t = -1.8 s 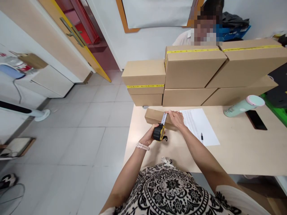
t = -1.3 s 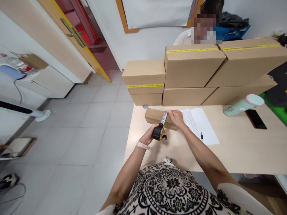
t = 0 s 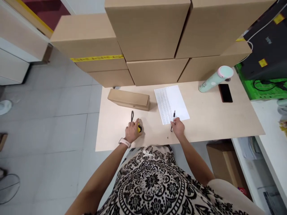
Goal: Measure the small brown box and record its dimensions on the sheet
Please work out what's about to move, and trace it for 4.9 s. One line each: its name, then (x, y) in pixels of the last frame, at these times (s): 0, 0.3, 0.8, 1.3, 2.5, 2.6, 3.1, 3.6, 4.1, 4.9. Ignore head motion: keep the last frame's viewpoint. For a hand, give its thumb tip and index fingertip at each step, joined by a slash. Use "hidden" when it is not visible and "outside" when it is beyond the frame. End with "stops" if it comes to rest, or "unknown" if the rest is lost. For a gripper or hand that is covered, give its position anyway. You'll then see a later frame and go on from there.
black pen: (173, 121) (180, 118) (186, 122) (182, 127) (188, 126) stops
left hand: (140, 132)/(139, 119) (141, 130)/(137, 119) (172, 134)/(174, 124) stops
right hand: (172, 122)/(174, 121) (182, 118)/(179, 115) (186, 118)/(183, 114) (174, 120)/(175, 119) (175, 120)/(177, 122) stops

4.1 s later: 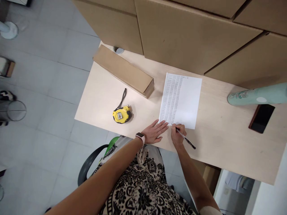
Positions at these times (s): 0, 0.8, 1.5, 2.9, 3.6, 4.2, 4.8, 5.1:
black pen: (185, 138) (185, 138) (186, 138) (187, 139) (187, 139) (187, 139) (180, 132) (175, 126)
right hand: (174, 124)/(176, 128) (175, 124)/(176, 129) (175, 124)/(177, 129) (176, 125)/(177, 129) (176, 125)/(177, 129) (176, 124)/(178, 129) (184, 124)/(184, 120) (183, 125)/(185, 117)

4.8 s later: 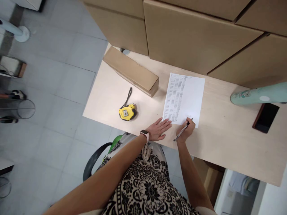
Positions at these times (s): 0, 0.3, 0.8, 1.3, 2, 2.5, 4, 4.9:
small brown cardboard box: (131, 71) (131, 71) (131, 71) (128, 77) (114, 100) stops
yellow and black tape measure: (128, 112) (128, 112) (128, 113) (65, 104) (98, 108) (98, 102) (84, 89) (85, 89)
black pen: (183, 130) (179, 124) (172, 127) (163, 128) stops
left hand: (165, 135)/(172, 125) (160, 135)/(167, 124) (130, 122)/(129, 107) (38, 98)/(62, 97) (74, 103)/(96, 106) (79, 95)/(95, 102) (71, 82)/(81, 85) (73, 82)/(84, 85)
right hand: (187, 122)/(187, 118) (186, 123)/(188, 115) (179, 117)/(188, 112) (125, 82)/(133, 64) (118, 105)/(114, 107) (139, 98)/(134, 107) (144, 101)/(148, 106) (143, 102)/(147, 107)

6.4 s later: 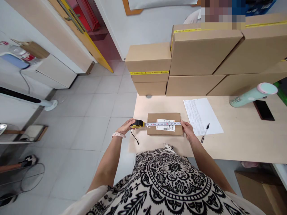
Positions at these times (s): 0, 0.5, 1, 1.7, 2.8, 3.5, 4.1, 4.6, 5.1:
small brown cardboard box: (165, 124) (165, 124) (165, 124) (163, 121) (160, 118) stops
yellow and black tape measure: (138, 124) (139, 129) (151, 142) (146, 135) hidden (153, 141) (153, 141) (153, 141) (139, 134)
left hand: (136, 120)/(137, 121) (136, 127)/(142, 122) (149, 142)/(160, 136) (145, 130)/(148, 126) unknown
right hand: (181, 121)/(182, 124) (183, 112)/(184, 117) (174, 111)/(177, 115) (168, 132)/(171, 121) (167, 112)/(164, 108) (167, 110)/(164, 109) (167, 110)/(165, 108) (167, 110)/(164, 109) (183, 122)/(181, 120)

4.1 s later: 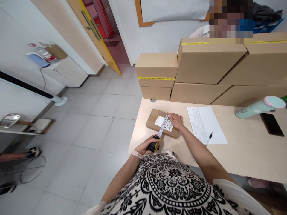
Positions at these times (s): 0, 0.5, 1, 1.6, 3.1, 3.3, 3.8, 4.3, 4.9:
small brown cardboard box: (163, 124) (163, 124) (164, 123) (165, 124) (166, 112) stops
yellow and black tape measure: (154, 144) (154, 144) (141, 136) (142, 128) (156, 137) (156, 138) stops
left hand: (158, 139)/(160, 136) (158, 140)/(160, 136) (141, 133)/(142, 127) (142, 126)/(144, 119) (159, 131)/(161, 128) (159, 132)/(161, 129) (160, 133)/(162, 131) (161, 134)/(162, 131) (162, 138)/(162, 128)
right hand: (170, 115)/(168, 113) (170, 115)/(168, 114) (186, 129)/(184, 126) (180, 131)/(181, 127) (174, 107)/(170, 103) (173, 107)/(169, 104) (173, 109)/(168, 105) (173, 109)/(168, 105) (175, 106)/(171, 102)

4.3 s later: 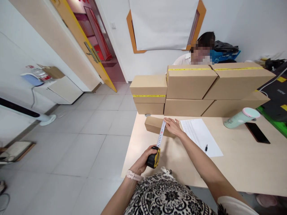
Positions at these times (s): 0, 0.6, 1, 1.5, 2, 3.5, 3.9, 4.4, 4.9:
yellow and black tape measure: (153, 157) (153, 157) (155, 156) (145, 153) stops
black pen: (206, 149) (206, 149) (206, 149) (208, 154) (239, 153) (228, 153) stops
left hand: (157, 151)/(158, 147) (157, 155)/(158, 144) (160, 157)/(153, 139) (151, 156)/(151, 143) (173, 159)/(172, 146) (204, 169)/(205, 157) unknown
right hand: (167, 123)/(162, 120) (168, 121)/(164, 117) (163, 150)/(158, 146) (203, 156)/(208, 157) (234, 159)/(232, 152) (210, 154)/(212, 158) stops

